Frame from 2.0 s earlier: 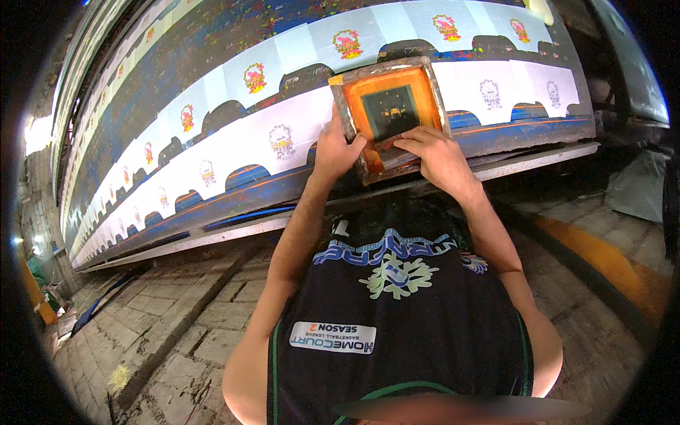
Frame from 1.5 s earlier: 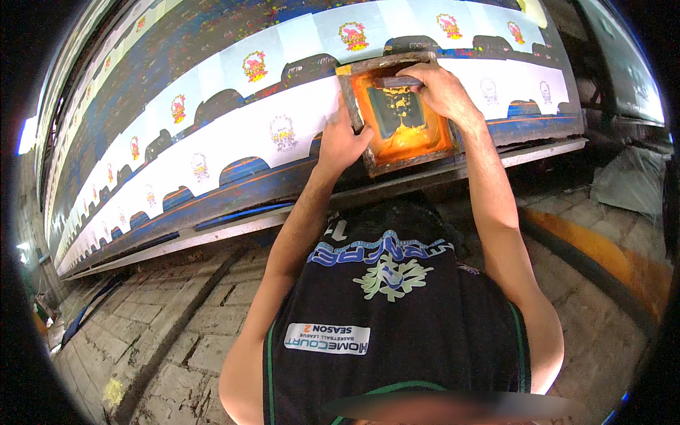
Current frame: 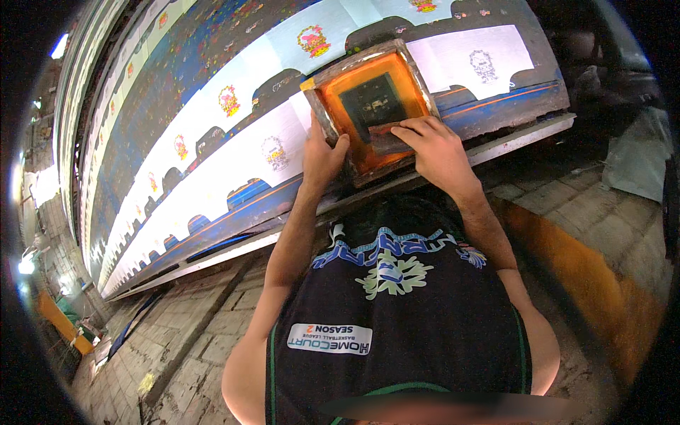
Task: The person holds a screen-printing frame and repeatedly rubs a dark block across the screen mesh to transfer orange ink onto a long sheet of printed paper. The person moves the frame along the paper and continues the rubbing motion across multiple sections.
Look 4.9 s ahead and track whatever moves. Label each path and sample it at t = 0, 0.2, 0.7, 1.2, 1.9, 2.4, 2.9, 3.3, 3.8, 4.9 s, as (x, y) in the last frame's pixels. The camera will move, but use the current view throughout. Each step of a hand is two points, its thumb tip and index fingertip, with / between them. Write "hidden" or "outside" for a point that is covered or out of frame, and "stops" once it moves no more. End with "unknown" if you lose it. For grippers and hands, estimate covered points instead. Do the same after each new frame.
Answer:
wooden screen-printing frame with orange ink: (372, 108) (370, 108) (377, 108) (380, 104) (382, 105) (377, 104) (427, 79) (468, 74) (464, 75) (458, 76)
dark squeegee block: (391, 132) (382, 128) (364, 85) (383, 129) (402, 129) (397, 132) (451, 107) (490, 98) (480, 97) (483, 73)
left hand: (346, 137)/(313, 106) (344, 137)/(311, 106) (348, 136)/(316, 103) (355, 131)/(320, 101) (360, 131)/(324, 101) (355, 130)/(317, 101) (400, 110)/(357, 78) (441, 97)/(403, 64) (441, 96)/(406, 63) (438, 96)/(403, 68)
right hand: (419, 146)/(399, 128) (404, 145)/(393, 127) (384, 87)/(367, 75) (418, 126)/(388, 118) (434, 136)/(409, 120) (429, 142)/(404, 127) (477, 118)/(456, 101) (512, 110)/(495, 91) (499, 107)/(482, 95) (499, 82)/(485, 69)

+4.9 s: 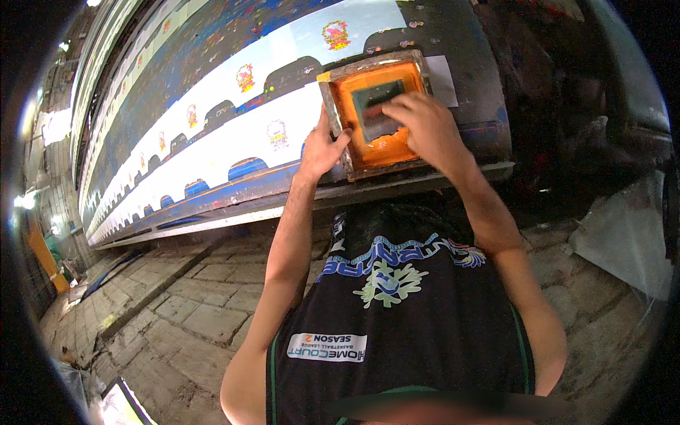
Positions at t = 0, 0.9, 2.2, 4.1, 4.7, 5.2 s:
wooden screen-printing frame with orange ink: (379, 112) (384, 106) (542, 93) hidden hidden hidden
dark squeegee block: (384, 112) (392, 138) (562, 130) hidden hidden hidden
left hand: (348, 132)/(323, 102) (354, 125)/(330, 94) (517, 108)/(488, 65) unknown
right hand: (404, 121)/(387, 108) (413, 150)/(405, 127) (560, 139)/(565, 120) unknown

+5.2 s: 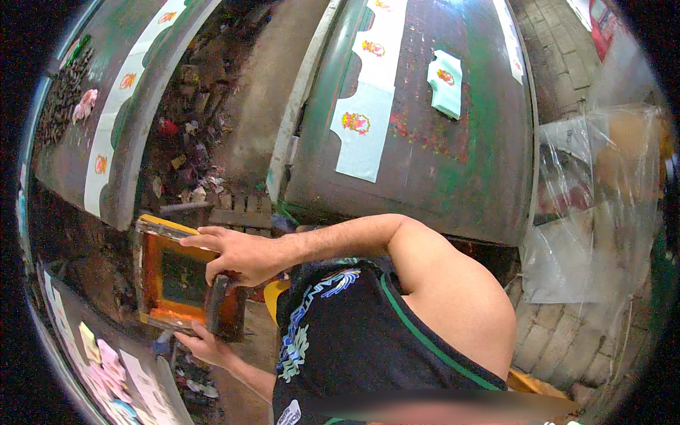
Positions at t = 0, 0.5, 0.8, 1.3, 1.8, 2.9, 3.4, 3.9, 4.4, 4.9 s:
wooden screen-printing frame with orange ink: (187, 278) (157, 290) (145, 324) (125, 326) (75, 269) (36, 243) hidden hidden hidden hidden
dark squeegee block: (219, 304) (179, 323) (165, 334) (135, 326) (82, 263) (38, 238) hidden hidden hidden hidden
left hand: (189, 320)/(172, 327) (159, 321)/(142, 321) (160, 351)/(149, 354) (143, 345)/(134, 353) (88, 292)/(82, 301) (43, 261)/(41, 272) unknown
right hand: (234, 287)/(212, 284) (194, 310)/(172, 304) (173, 328)/(153, 326) (141, 320)/(124, 316) (87, 263)/(75, 256) (39, 234)/(34, 233) unknown

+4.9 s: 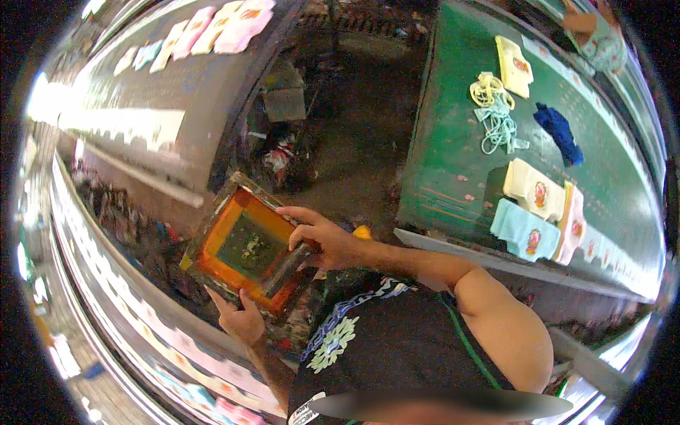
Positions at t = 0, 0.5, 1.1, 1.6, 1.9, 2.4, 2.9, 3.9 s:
wooden screen-printing frame with orange ink: (252, 249) (304, 128) (326, 17) outside outside outside outside outside
dark squeegee block: (287, 270) (318, 160) (324, 31) outside outside outside outside outside
left hand: (240, 291)/(204, 283) (265, 154)/(245, 122) (293, 28)/(288, 7) outside outside outside outside outside
right hand: (302, 269)/(292, 250) (332, 166)/(334, 147) (331, 41)/(339, 25) outside outside outside outside outside

